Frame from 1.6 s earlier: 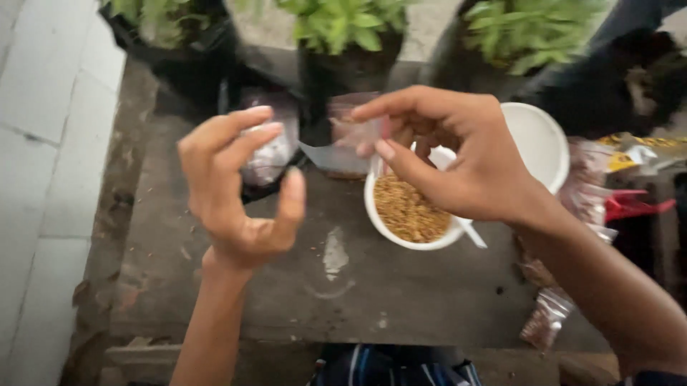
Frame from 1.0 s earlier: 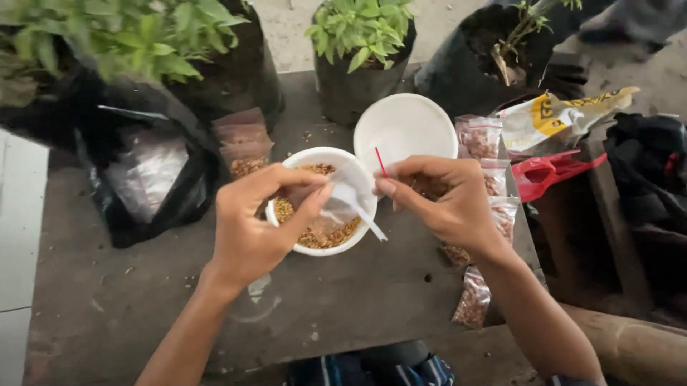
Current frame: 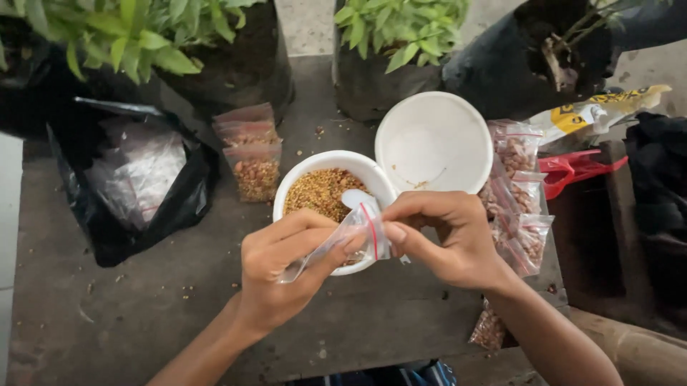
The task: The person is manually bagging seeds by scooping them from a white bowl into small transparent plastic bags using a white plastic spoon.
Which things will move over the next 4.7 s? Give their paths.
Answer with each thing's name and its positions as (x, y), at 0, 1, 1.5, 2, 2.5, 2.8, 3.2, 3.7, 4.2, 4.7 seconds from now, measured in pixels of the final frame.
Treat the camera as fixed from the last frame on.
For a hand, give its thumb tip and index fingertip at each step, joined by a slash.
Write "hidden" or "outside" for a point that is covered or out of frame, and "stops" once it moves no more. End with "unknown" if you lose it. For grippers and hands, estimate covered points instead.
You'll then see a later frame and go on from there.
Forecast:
small clear zip bag with red seal: (341, 238) (360, 225) (363, 229) (359, 241) (308, 224) (301, 216) (313, 214) (292, 203) (291, 206) (318, 214)
white plastic spoon: (362, 204) (362, 204) (362, 204) (362, 204) (362, 204) (362, 204) (371, 216) (379, 191) (377, 202) (428, 169)
left hand: (355, 244)/(357, 234) (345, 231)/(351, 214) (390, 265)/(366, 205) (383, 246)/(370, 217) (355, 246)/(307, 185) (339, 235)/(294, 179) (351, 232)/(308, 184) (326, 217)/(283, 167) (331, 216)/(292, 168) (350, 223)/(322, 183)
right hand: (386, 227)/(375, 225) (393, 226)/(392, 212) (378, 227)/(381, 220) (375, 240)/(381, 230) (396, 277)/(384, 205) (395, 284)/(376, 242) (383, 233)/(371, 227) (405, 186)/(411, 179) (399, 190)/(403, 186) (480, 147)/(474, 163)

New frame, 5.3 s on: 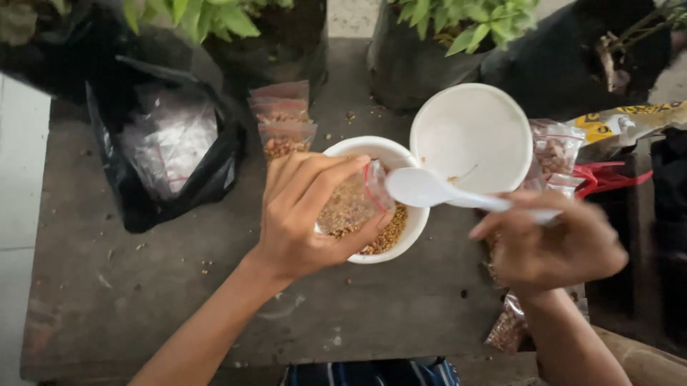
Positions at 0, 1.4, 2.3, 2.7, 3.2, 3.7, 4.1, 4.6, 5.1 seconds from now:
small clear zip bag with red seal: (350, 198) (346, 197) (366, 216) (361, 218) (356, 218) (359, 222) (347, 206) (336, 194) (335, 200)
white plastic spoon: (462, 198) (415, 202) (486, 177) (458, 196) (411, 235) (410, 239) (486, 202) (435, 207) (420, 207)
left hand: (388, 207)/(364, 165) (382, 210)/(355, 165) (402, 225)/(378, 183) (401, 228)/(378, 185) (395, 228)/(376, 185) (396, 232)/(378, 189) (386, 219)/(359, 177) (353, 217)/(329, 155) (364, 217)/(335, 163)
right hand: (526, 200)/(515, 197) (434, 179)/(429, 186) (546, 146)/(518, 163) (510, 171)/(498, 184) (455, 236)/(455, 229) (462, 240)/(456, 234) (563, 193)/(542, 191) (456, 197)/(453, 188) (430, 200)/(439, 197)

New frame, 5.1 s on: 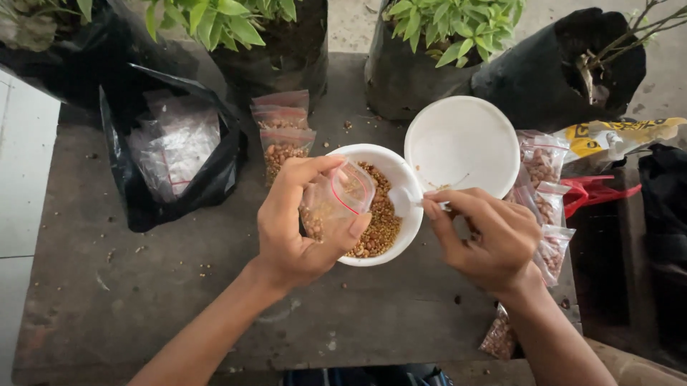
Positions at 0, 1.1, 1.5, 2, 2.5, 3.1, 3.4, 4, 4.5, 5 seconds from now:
small clear zip bag with red seal: (335, 199) (341, 208) (356, 217) (354, 216) (345, 207) (343, 201) (345, 202) (341, 203) (354, 216) (350, 214)
white plastic spoon: (415, 204) (458, 178) (461, 189) (436, 222) (446, 182) (403, 203) (408, 195) (460, 174) (464, 179) (438, 207)
left hand: (362, 216)/(335, 164) (375, 216)/(351, 171) (396, 225)/(374, 184) (394, 226)/(368, 182) (380, 213)/(359, 173) (377, 208)/(356, 168) (375, 209)/(356, 169) (373, 210)/(352, 170) (389, 225)/(369, 183) (387, 221)/(368, 179)
right hand: (425, 201)/(434, 198) (514, 151)/(496, 169) (524, 169)/(504, 182) (491, 230)/(481, 227) (489, 179)/(484, 184) (418, 204)/(424, 198) (431, 186)/(432, 185) (523, 152)/(505, 166) (529, 166)/(509, 179) (499, 211)/(481, 214)

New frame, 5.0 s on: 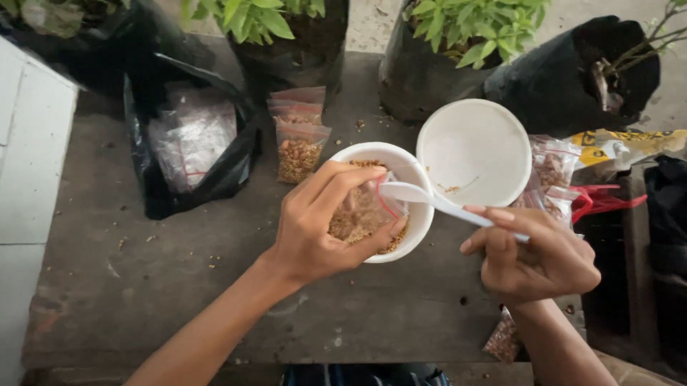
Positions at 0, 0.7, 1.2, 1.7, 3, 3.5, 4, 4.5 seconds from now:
small clear zip bag with red seal: (363, 210) (365, 206) (362, 206) (362, 206) (373, 218) (369, 217) (369, 209) (367, 197)
white plastic spoon: (449, 207) (443, 217) (417, 216) (413, 207) (462, 190) (444, 215) (484, 187) (419, 227)
left hand: (399, 218)/(382, 176) (395, 214)/(380, 175) (394, 213)/(375, 175) (392, 211)/(376, 175) (405, 228)/(388, 187) (404, 220)/(387, 184) (398, 214)/(382, 180) (377, 213)/(371, 172)
right hand: (510, 213)/(491, 215) (477, 207)/(479, 211) (436, 199)/(436, 203) (428, 201)/(424, 200) (522, 174)/(503, 186) (489, 224)/(486, 219) (557, 184)/(534, 192) (440, 219)/(449, 216)

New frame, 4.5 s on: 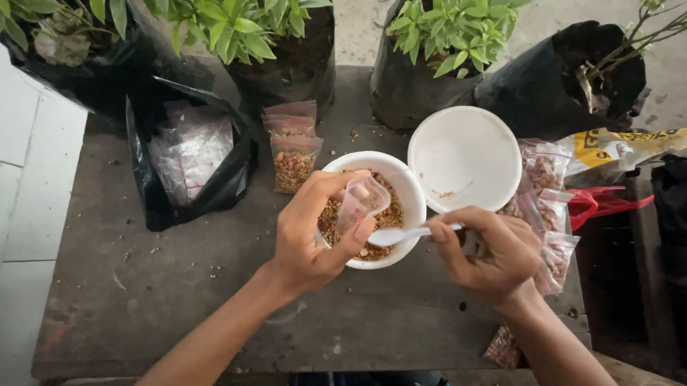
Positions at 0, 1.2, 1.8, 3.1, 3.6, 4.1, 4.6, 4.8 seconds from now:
small clear zip bag with red seal: (357, 204) (336, 192) (361, 217) (329, 192) (328, 193) (338, 193) (363, 211) (358, 214)
white plastic spoon: (412, 233) (428, 207) (470, 197) (396, 191) (401, 205) (439, 188) (463, 193) (452, 206)
left hand: (367, 219)/(362, 179) (343, 202)/(344, 173) (396, 232)/(375, 191) (362, 197)/(329, 159) (371, 201)/(335, 163) (371, 202)/(342, 162) (394, 223)/(374, 185) (393, 225)/(375, 183)
right hand: (432, 223)/(442, 221) (474, 177)/(464, 187) (538, 173)/(515, 188) (412, 212)/(415, 210) (429, 196)/(431, 194) (493, 167)/(481, 182) (531, 183)/(515, 192) (516, 196)/(503, 206)

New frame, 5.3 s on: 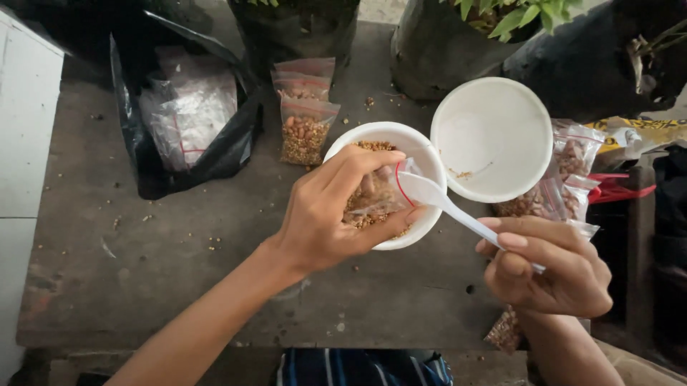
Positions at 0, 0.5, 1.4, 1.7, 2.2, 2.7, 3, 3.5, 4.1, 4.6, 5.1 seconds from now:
small clear zip bag with red seal: (379, 193) (351, 156) (327, 148) (331, 151) (353, 165) (395, 203) (393, 205) (384, 202) (335, 140) (348, 151) (326, 146)
white plastic spoon: (462, 216) (510, 179) (446, 189) (446, 167) (463, 180) (503, 182) (473, 202) (485, 221) (495, 196) (481, 185) (424, 182)
left hand: (420, 210)/(397, 160) (348, 153)/(362, 126) (313, 125)/(355, 113) (321, 133)/(358, 115) (373, 167)/(370, 135) (421, 215)/(411, 174) (424, 216)/(416, 175) (420, 217)/(408, 172) (365, 161)/(369, 97) (379, 179)/(388, 106) (292, 112)/(361, 97)
right hand: (513, 256)/(511, 237) (613, 157)/(569, 170) (491, 155)/(475, 168) (489, 154)/(478, 155) (517, 146)/(495, 162) (581, 150)/(545, 166) (531, 193)/(511, 197) (520, 227)/(524, 229) (526, 206)/(538, 200) (512, 183)/(519, 187) (431, 189)/(441, 189)

